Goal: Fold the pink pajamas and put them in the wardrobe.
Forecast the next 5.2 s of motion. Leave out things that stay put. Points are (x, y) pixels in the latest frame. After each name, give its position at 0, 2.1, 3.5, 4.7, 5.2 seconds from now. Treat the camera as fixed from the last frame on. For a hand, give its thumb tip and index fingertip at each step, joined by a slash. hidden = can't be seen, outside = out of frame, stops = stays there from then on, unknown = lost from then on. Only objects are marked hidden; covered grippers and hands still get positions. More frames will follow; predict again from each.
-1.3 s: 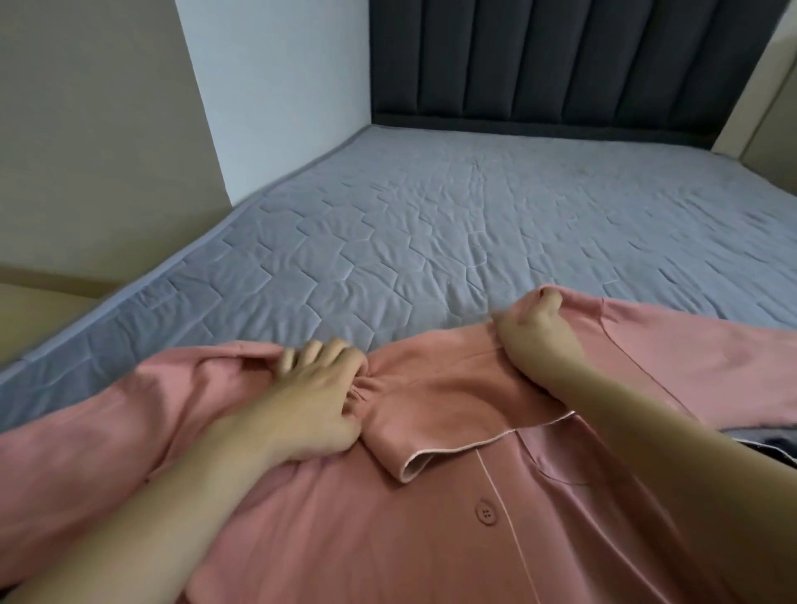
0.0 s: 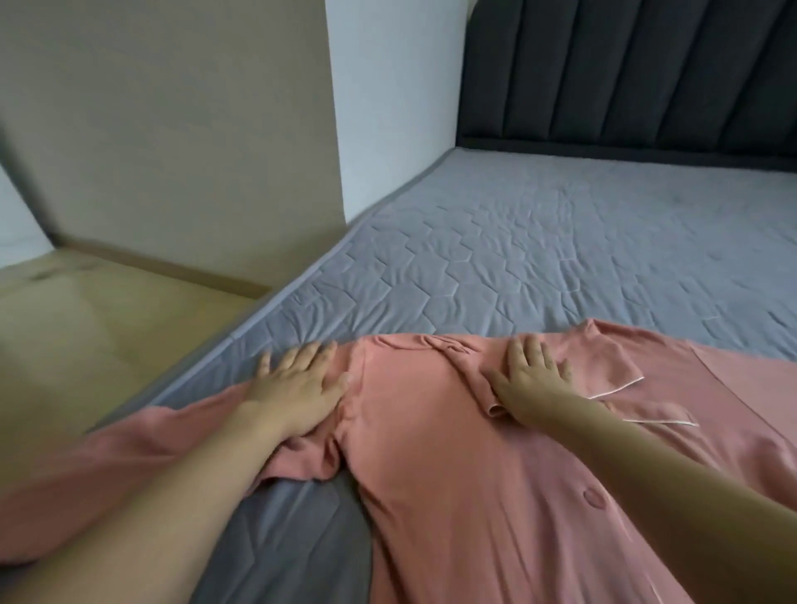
pink pajama top: (523, 479) (538, 499) outside (572, 601) (624, 532)
left hand: (346, 372)/(330, 340) (447, 426)/(423, 355) (354, 534)/(364, 567) (424, 467)/(412, 403) (666, 390)/(655, 363)
right hand: (485, 365)/(514, 336) (613, 361)/(669, 357) (497, 482)/(529, 434) (621, 476)/(661, 428) outside

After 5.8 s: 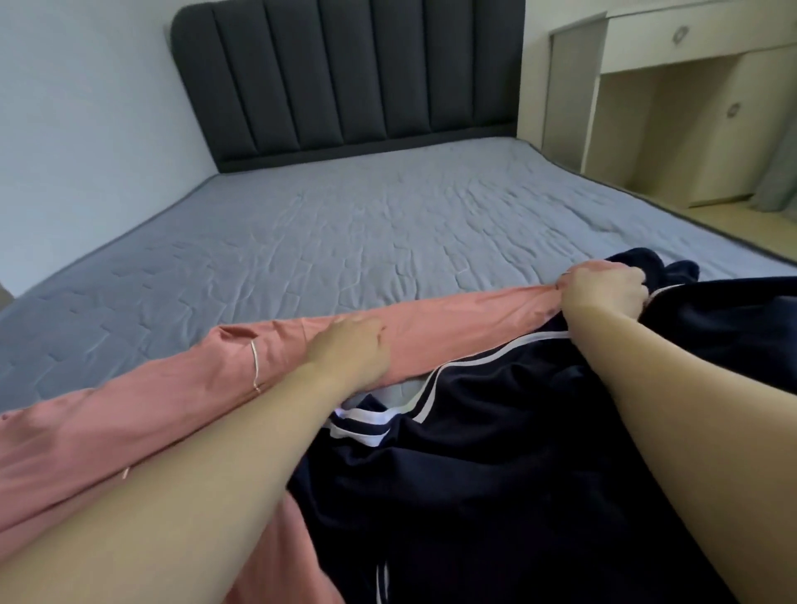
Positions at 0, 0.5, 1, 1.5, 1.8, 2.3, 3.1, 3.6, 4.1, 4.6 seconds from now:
pink pajama top: (187, 411) (216, 404) (132, 550) (137, 582) (151, 568) (218, 517) (155, 580) outside outside outside
left hand: (379, 333)/(382, 318) (416, 320)/(430, 336) (13, 375)/(65, 415) outside outside (215, 343)/(209, 357) (272, 408)/(293, 404) (306, 407)/(317, 393) outside outside
right hand: (592, 274)/(623, 285) (582, 255)/(575, 260) (95, 434)/(104, 397) (287, 415)/(322, 383) (318, 404)/(332, 393) (278, 337)/(302, 341) (304, 433)/(334, 452) (335, 578)/(366, 601) outside outside

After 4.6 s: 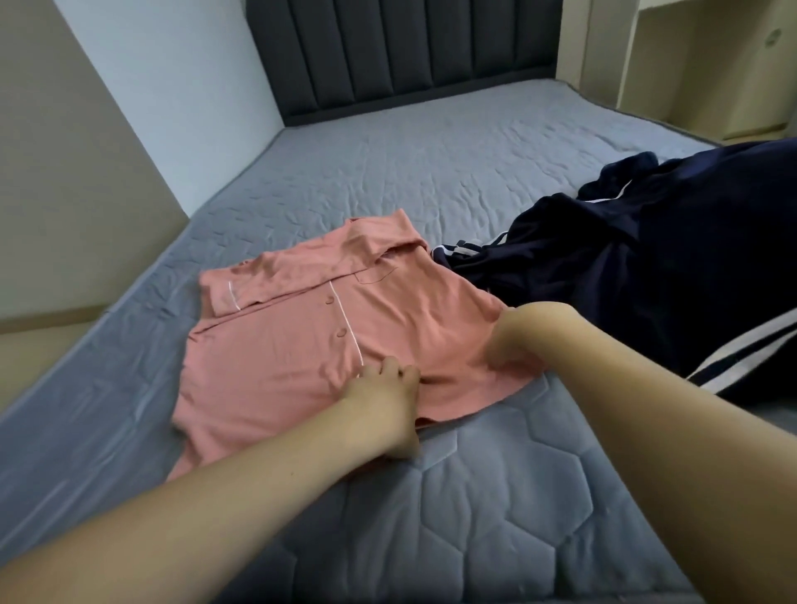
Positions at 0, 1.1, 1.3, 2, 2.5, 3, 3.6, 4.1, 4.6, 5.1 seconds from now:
pink pajama top: (342, 342) (309, 309) (313, 286) (326, 302) (329, 297) (331, 298) (327, 298) (317, 308) (303, 306) (230, 285)
left hand: (402, 434)/(405, 379) (175, 293)/(167, 293) (184, 262)/(171, 272) (275, 252)/(269, 261) (272, 258)/(279, 254) (268, 261)/(248, 268) (258, 256)/(245, 264) (253, 258)/(245, 275) (210, 279)/(200, 305) (181, 296)/(179, 305)
right hand: (482, 361)/(506, 349) (417, 223)/(424, 224) (427, 183)/(432, 186) (344, 226)/(348, 229) (359, 230)/(348, 225) (378, 222)/(386, 222) (373, 210)/(385, 214) (321, 230)/(326, 228) (280, 237)/(289, 248) (173, 230)/(179, 239)

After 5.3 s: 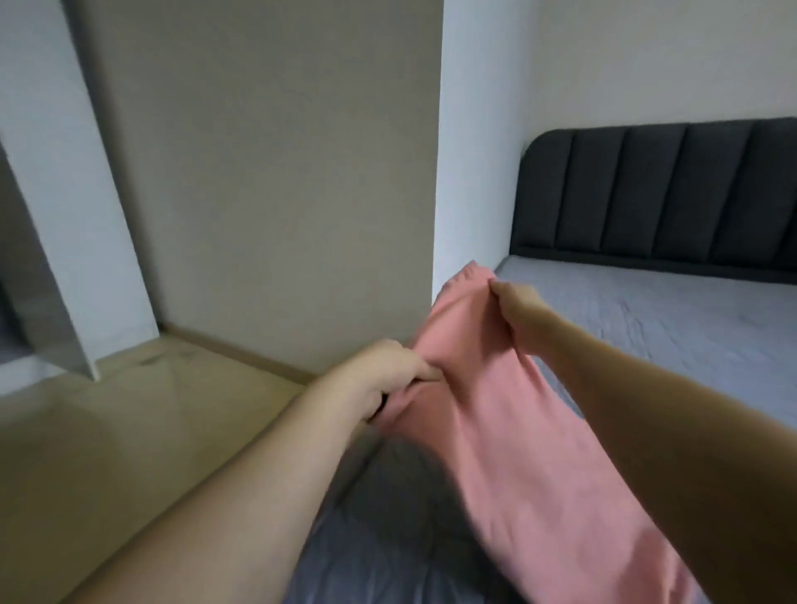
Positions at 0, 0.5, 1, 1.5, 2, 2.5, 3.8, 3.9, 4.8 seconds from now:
pink pajama top: (523, 436) outside outside outside outside outside outside outside hidden
left hand: (446, 379)/(428, 378) outside outside (472, 595)/outside (442, 593)/(436, 597) outside outside outside unknown
right hand: (488, 280)/(483, 291) outside outside (564, 495)/(565, 502) (548, 510)/(577, 513) (591, 503)/(600, 498) (591, 513)/(602, 533) (597, 511)/(602, 529) outside

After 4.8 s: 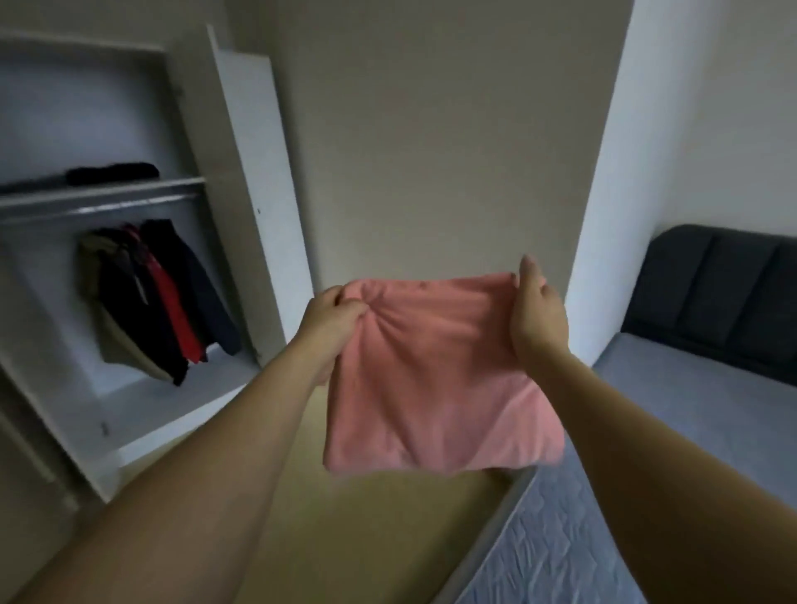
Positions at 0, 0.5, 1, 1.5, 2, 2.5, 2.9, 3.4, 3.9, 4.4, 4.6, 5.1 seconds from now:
pink pajama top: (438, 376) (196, 251) (137, 192) (71, 161) (31, 149) (28, 203) (24, 202) (29, 182) (5, 176) hidden hidden hidden
left hand: (363, 307)/(373, 295) (138, 230)/(148, 220) (70, 177)/(71, 173) outside outside outside outside outside (103, 158)/(102, 152) (207, 159)/(208, 155) (243, 172)/(246, 166) (346, 211)/(356, 204)
right hand: (530, 259)/(513, 288) (251, 207)/(256, 206) (170, 156)/(176, 158) (94, 128)/(91, 132) (44, 118)/(44, 119) (51, 180)/(54, 180) (54, 179)/(58, 181) (61, 170)/(68, 176) (138, 161)/(146, 151) (225, 167)/(237, 155) (262, 181)/(275, 168) (364, 225)/(384, 209)

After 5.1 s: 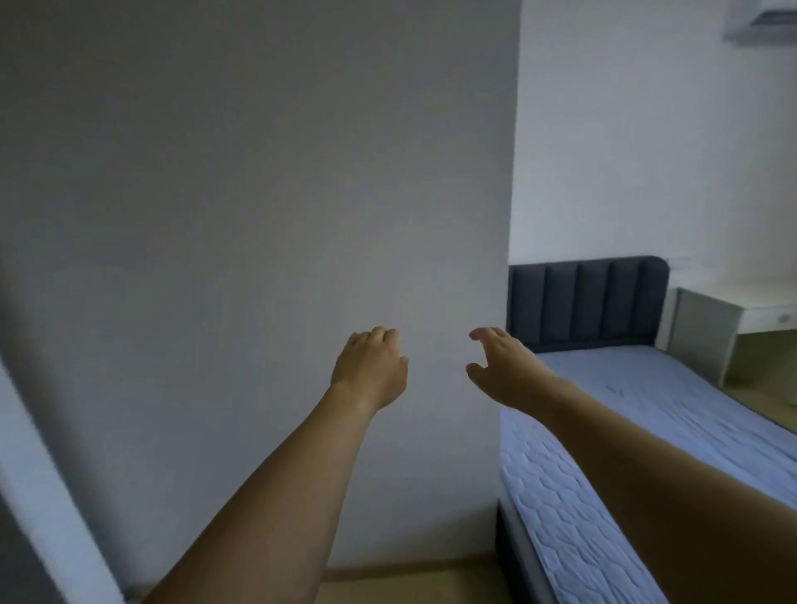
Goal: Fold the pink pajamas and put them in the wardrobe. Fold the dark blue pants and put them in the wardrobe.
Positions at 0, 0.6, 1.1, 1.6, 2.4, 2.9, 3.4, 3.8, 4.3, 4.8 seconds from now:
left hand: (401, 351)/(391, 336) (684, 349)/(661, 339) outside outside outside outside outside outside outside outside
right hand: (468, 362)/(472, 329) (770, 379)/(754, 346) outside outside outside outside outside outside outside outside

